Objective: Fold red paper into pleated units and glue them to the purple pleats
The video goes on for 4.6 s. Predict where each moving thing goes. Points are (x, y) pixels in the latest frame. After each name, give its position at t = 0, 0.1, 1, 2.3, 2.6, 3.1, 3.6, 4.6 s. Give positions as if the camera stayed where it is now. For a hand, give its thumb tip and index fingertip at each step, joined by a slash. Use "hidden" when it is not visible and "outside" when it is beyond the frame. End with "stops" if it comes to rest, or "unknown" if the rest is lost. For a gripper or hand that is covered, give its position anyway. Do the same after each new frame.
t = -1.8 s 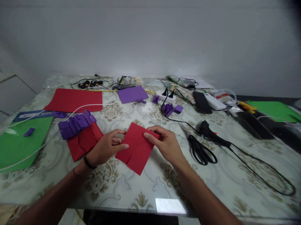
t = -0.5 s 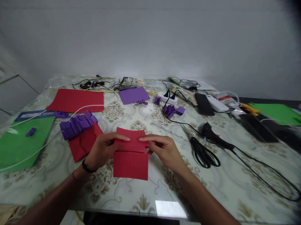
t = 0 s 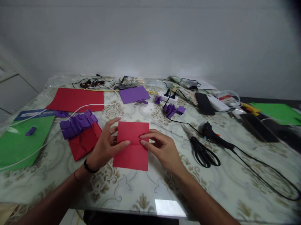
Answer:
small folded red paper: (132, 146) (133, 143) (133, 159) (134, 164) (134, 164) (132, 162) (131, 150) (128, 144)
left hand: (130, 141)/(124, 124) (130, 138)/(121, 121) (131, 151)/(118, 158) (132, 154)/(117, 162) (131, 156)/(116, 164) (133, 157)/(116, 158) unknown
right hand: (140, 140)/(139, 138) (140, 141)/(139, 136) (134, 153)/(133, 150) (134, 150)/(135, 153) (134, 151)/(134, 156) (133, 156)/(135, 157) (137, 151)/(139, 149) (135, 144)/(139, 148)

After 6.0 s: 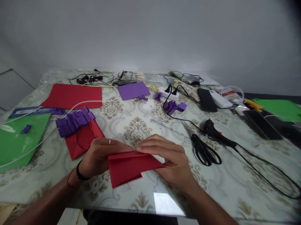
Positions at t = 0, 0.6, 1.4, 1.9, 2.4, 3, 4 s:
small folded red paper: (133, 166) (133, 161) (131, 152) (128, 165) (127, 158) (126, 148) (120, 138)
left hand: (128, 159)/(137, 153) (114, 151)/(130, 150) (130, 152)/(120, 159) (131, 159)/(111, 163) (129, 154)/(115, 160) (127, 148)/(119, 152) (127, 137)/(126, 132)
right hand: (141, 158)/(133, 152) (137, 154)/(130, 154) (127, 150)/(124, 153) (124, 147)/(127, 152) (127, 148)/(134, 152) (130, 145)/(136, 147) (133, 141)/(138, 133)

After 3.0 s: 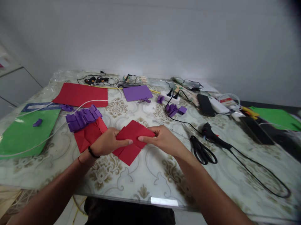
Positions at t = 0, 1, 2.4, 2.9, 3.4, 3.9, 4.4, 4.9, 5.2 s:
small folded red paper: (132, 142) (128, 132) (135, 152) (136, 153) (137, 153) (138, 150) (138, 148) (137, 159) (138, 162)
left hand: (134, 143)/(125, 146) (135, 132)/(132, 129) (136, 150)/(140, 141) (135, 152)/(142, 142) (137, 149)/(143, 143) (126, 144)/(139, 142) (136, 146)/(132, 151) (138, 150)/(122, 157) (140, 155)/(122, 159)
right hand: (136, 139)/(141, 142) (140, 135)/(144, 130) (147, 141)/(145, 141) (148, 145)/(145, 144) (143, 146)/(141, 144) (143, 142)/(137, 146) (140, 141)/(137, 144) (137, 144)/(140, 148) (136, 144)/(138, 149)

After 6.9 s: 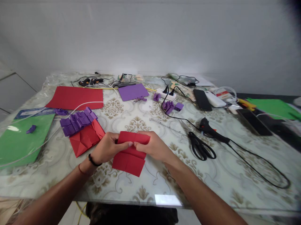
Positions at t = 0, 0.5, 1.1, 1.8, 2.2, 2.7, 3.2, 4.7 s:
small folded red paper: (131, 153) (126, 147) (134, 149) (139, 170) (133, 162) (132, 164) (134, 161) (134, 158)
clear plastic ruler: (166, 126) (166, 126) (166, 126) (166, 126) (166, 126) (166, 126) (166, 128) (155, 157)
left hand: (133, 143)/(131, 146) (126, 137)/(120, 143) (129, 148)/(132, 146) (124, 166)/(138, 162) (112, 161)/(128, 149) (119, 163)/(137, 159) (128, 168)/(141, 155) (134, 168)/(138, 154)
right hand: (133, 145)/(135, 145) (141, 140)/(145, 141) (135, 149)/(132, 147) (145, 167)/(135, 166) (135, 172)/(130, 173) (165, 128)/(162, 121) (165, 129)/(159, 119) (148, 162)/(138, 154)

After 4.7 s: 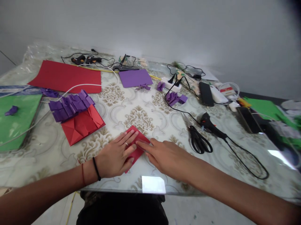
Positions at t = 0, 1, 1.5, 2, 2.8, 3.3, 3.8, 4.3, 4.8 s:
clear plastic ruler: (158, 149) (155, 153) (146, 144) (152, 139) (164, 147) (180, 159) (169, 149) (151, 141) (146, 130)
left hand: (132, 159)/(138, 145) (132, 161)/(139, 148) (132, 162)/(137, 151) (124, 161)/(136, 155) (126, 153)/(138, 139) (128, 153)/(139, 140) (123, 157)/(140, 147) (136, 164)/(140, 151) (127, 164)/(139, 156)
right hand: (149, 153)/(138, 144) (150, 151)/(138, 140) (140, 144)/(131, 138) (143, 133)/(133, 125) (153, 147)/(139, 139) (173, 159)/(157, 150) (152, 148)/(142, 136) (142, 140)/(135, 133) (134, 128)/(127, 121)

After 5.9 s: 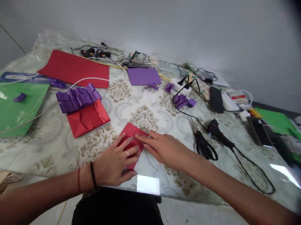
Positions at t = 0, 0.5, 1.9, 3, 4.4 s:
small folded red paper: (131, 146) (131, 145) (133, 147) (138, 137) (140, 148)
clear plastic ruler: (154, 144) (144, 137) (158, 132) (181, 129) (181, 129)
left hand: (137, 174)/(136, 160) (137, 174)/(137, 160) (127, 156)/(133, 149) (138, 120)/(136, 126) (137, 139)/(142, 135)
right hand: (146, 145)/(135, 137) (134, 136)/(126, 131) (157, 135)/(139, 134) (182, 157)/(167, 133) (147, 140)/(148, 138)

